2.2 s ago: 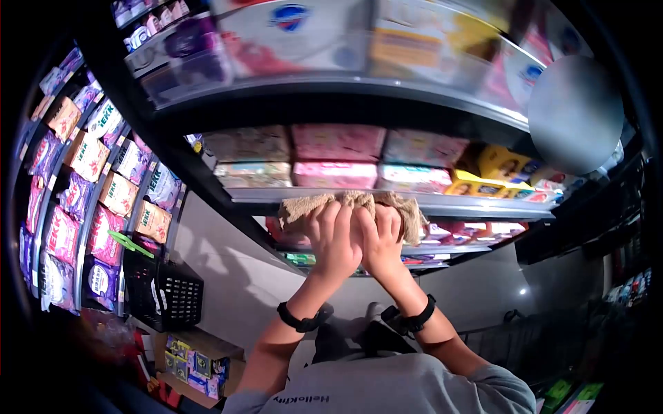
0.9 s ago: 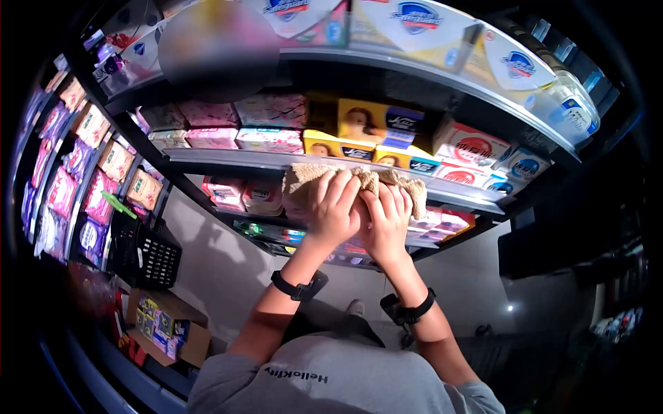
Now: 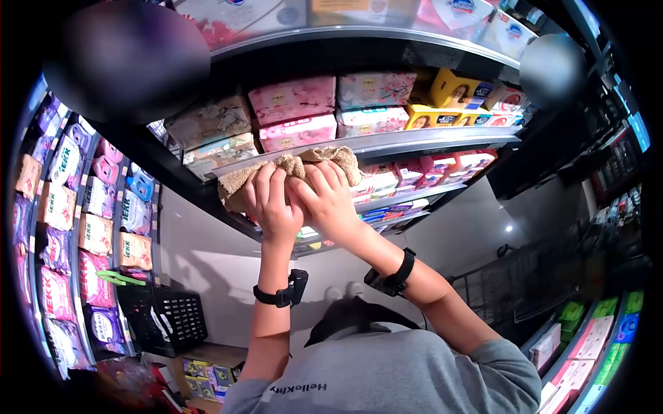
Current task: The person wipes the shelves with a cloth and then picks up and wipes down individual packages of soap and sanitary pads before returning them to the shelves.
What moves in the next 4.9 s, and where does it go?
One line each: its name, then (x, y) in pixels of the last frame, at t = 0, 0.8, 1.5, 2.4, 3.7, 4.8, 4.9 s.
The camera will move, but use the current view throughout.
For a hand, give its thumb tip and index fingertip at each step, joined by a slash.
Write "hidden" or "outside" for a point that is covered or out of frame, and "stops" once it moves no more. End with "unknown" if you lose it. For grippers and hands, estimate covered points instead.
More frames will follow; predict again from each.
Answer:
beige cloth: (290, 174) (498, 148) (505, 148) (440, 195) (533, 203) (508, 223) (478, 231)
blue cherry-blossom soap pack: (375, 89) (375, 89) (375, 89) (375, 89) (531, 186) (480, 224) (437, 231)
left hand: (290, 180)/(283, 167) (449, 145)/(453, 124) (436, 133)/(439, 121) (379, 176)/(387, 161) (535, 191)/(523, 173) (486, 252)/(477, 240) (448, 262)/(437, 236)
right hand: (300, 195)/(295, 176) (492, 154)/(508, 135) (500, 153)/(514, 135) (475, 176)/(460, 169) (515, 214)/(505, 211) (493, 233)/(498, 215) (460, 240)/(464, 221)

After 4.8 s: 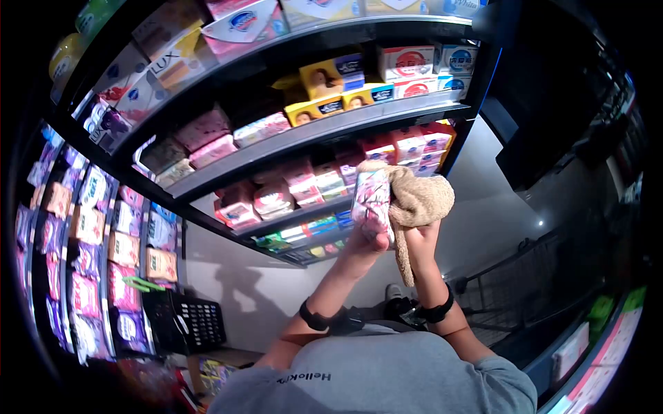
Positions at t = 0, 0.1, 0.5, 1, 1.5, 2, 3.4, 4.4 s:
beige cloth: (416, 199) (368, 211) (253, 267) (249, 282) (390, 269) (443, 244) (256, 281) (321, 202)
blue cherry-blossom soap pack: (372, 203) (323, 215) (207, 242) (229, 246) (337, 244) (415, 250) (230, 281) (302, 212)
left hand: (373, 234)/(379, 223) (329, 245)/(332, 221) (208, 255)/(214, 231) (229, 260)/(242, 237) (352, 276)/(351, 212) (412, 279)/(408, 216) (230, 296)/(241, 265) (287, 201)/(305, 180)
right hand: (395, 212)/(398, 190) (343, 222)/(347, 201) (242, 284)/(234, 260) (230, 271)/(232, 251) (354, 261)/(365, 225) (424, 256)/(417, 217) (253, 279)/(248, 263) (308, 243)/(317, 183)

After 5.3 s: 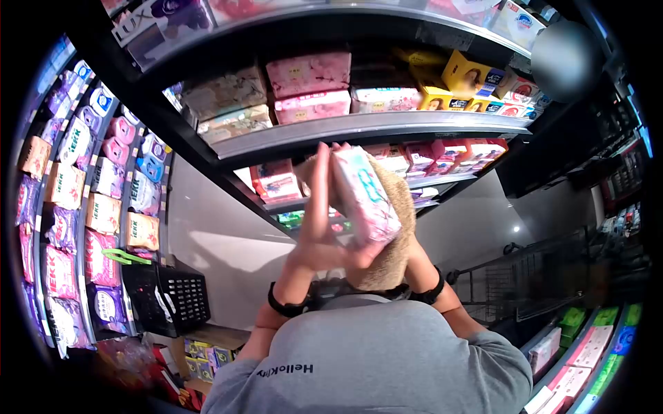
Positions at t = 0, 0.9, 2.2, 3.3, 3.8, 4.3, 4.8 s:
beige cloth: (396, 228) (486, 174) (470, 168) (459, 159) (453, 180) (451, 160) (424, 164)
blue cherry-blossom soap pack: (366, 195) (437, 167) (443, 186) (432, 166) (433, 150) (423, 153) (399, 155)
left hand: (381, 242)/(325, 142) (427, 171)/(411, 142) (453, 205)/(438, 145) (449, 185)/(417, 140) (445, 160)/(411, 122) (441, 184)/(430, 146) (409, 178)/(370, 134)
right hand: (362, 210)/(355, 181) (441, 177)/(455, 135) (467, 167)/(446, 138) (443, 177)/(450, 147) (447, 178)/(439, 145) (445, 171)/(443, 146) (421, 163)/(412, 139)

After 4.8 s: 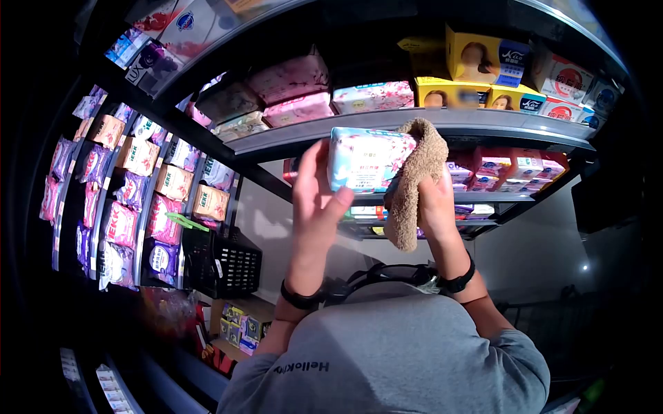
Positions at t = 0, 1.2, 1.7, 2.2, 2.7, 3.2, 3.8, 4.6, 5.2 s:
beige cloth: (418, 174) (421, 199) (451, 218) (453, 204) (451, 216) (449, 207) (486, 200) (499, 233) (443, 286)
blue cherry-blossom soap pack: (370, 161) (361, 199) (373, 203) (373, 194) (390, 191) (394, 199) (382, 72) (368, 63) (368, 63)
left hand: (354, 188)/(329, 137) (315, 244)/(320, 156) (315, 263)/(313, 160) (343, 270)/(323, 164) (386, 266)/(349, 162) (395, 221)/(389, 167) (367, 90)/(369, 46) (382, 112)/(384, 68) (364, 285)/(362, 275)
right hand: (410, 172)/(409, 143) (385, 221)/(404, 167) (404, 216)/(425, 182) (415, 202)/(444, 165) (441, 193)/(452, 156) (442, 211)/(433, 197) (519, 190)/(501, 162) (489, 232)/(510, 190) (461, 290)/(455, 263)

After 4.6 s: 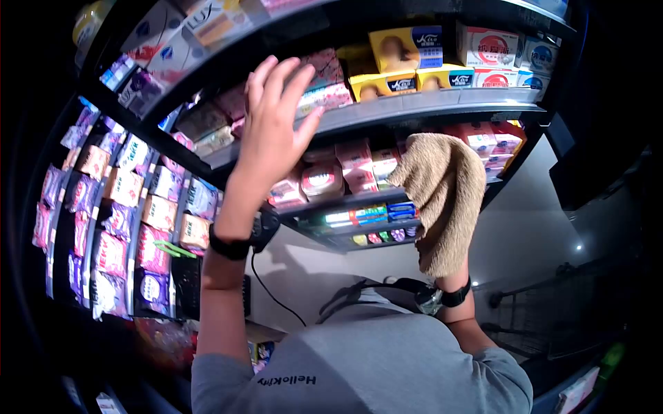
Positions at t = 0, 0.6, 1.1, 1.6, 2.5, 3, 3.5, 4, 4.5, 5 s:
beige cloth: (445, 195) (408, 261) (431, 212) (415, 203) (257, 207) (283, 198) (284, 224) (274, 232) (256, 188) (313, 234)
pink soap pack: (285, 190) (285, 190) (285, 190) (284, 188) (262, 232) (266, 235) (271, 209) (224, 217) (221, 238) (220, 246)
left hand: (316, 106)/(310, 71) (339, 278)/(337, 270) (312, 226)/(305, 218) (280, 192)/(274, 175) (267, 241)/(236, 219) (267, 249)/(229, 219) (260, 234)/(261, 209) (197, 224)/(215, 183) (184, 238)/(209, 200) (183, 243)/(202, 190)
right hand: (433, 194)/(449, 155) (425, 260)/(415, 237) (415, 218)/(401, 199) (400, 204)/(384, 190) (259, 209)/(261, 204) (291, 208)/(287, 206) (267, 236)/(288, 200) (265, 255)/(263, 244) (259, 233)/(266, 199) (302, 238)/(315, 195)

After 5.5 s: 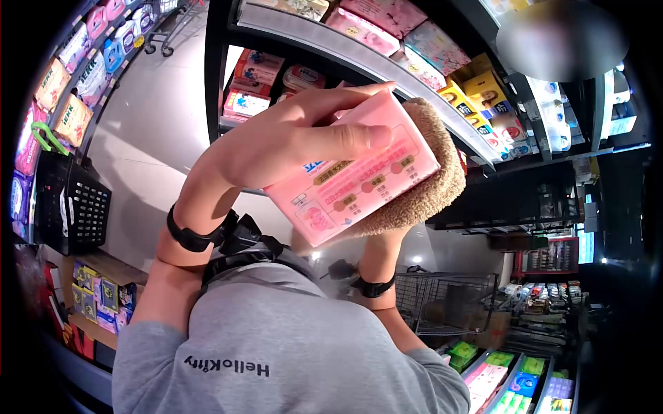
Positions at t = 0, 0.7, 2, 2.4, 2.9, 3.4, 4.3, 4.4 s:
beige cloth: (433, 181) (387, 129) (403, 199) (362, 128) (383, 157) (399, 168) (413, 201) (410, 205)
pink soap pack: (354, 168) (325, 154) (389, 149) (397, 175) (412, 199) (414, 212) (392, 142) (401, 137)
left hand: (383, 140)/(387, 94) (344, 121)/(356, 74) (373, 223)/(383, 103) (368, 236)/(390, 122) (372, 245)/(417, 148) (380, 259)/(428, 166) (387, 184)/(394, 105) (400, 173)/(396, 101)
right hand: (367, 172)/(406, 135) (333, 156)/(387, 112) (343, 177)/(362, 141) (330, 193)/(351, 157) (352, 203)/(372, 174) (370, 219)/(389, 191) (376, 161)/(387, 137) (374, 169)/(385, 145)

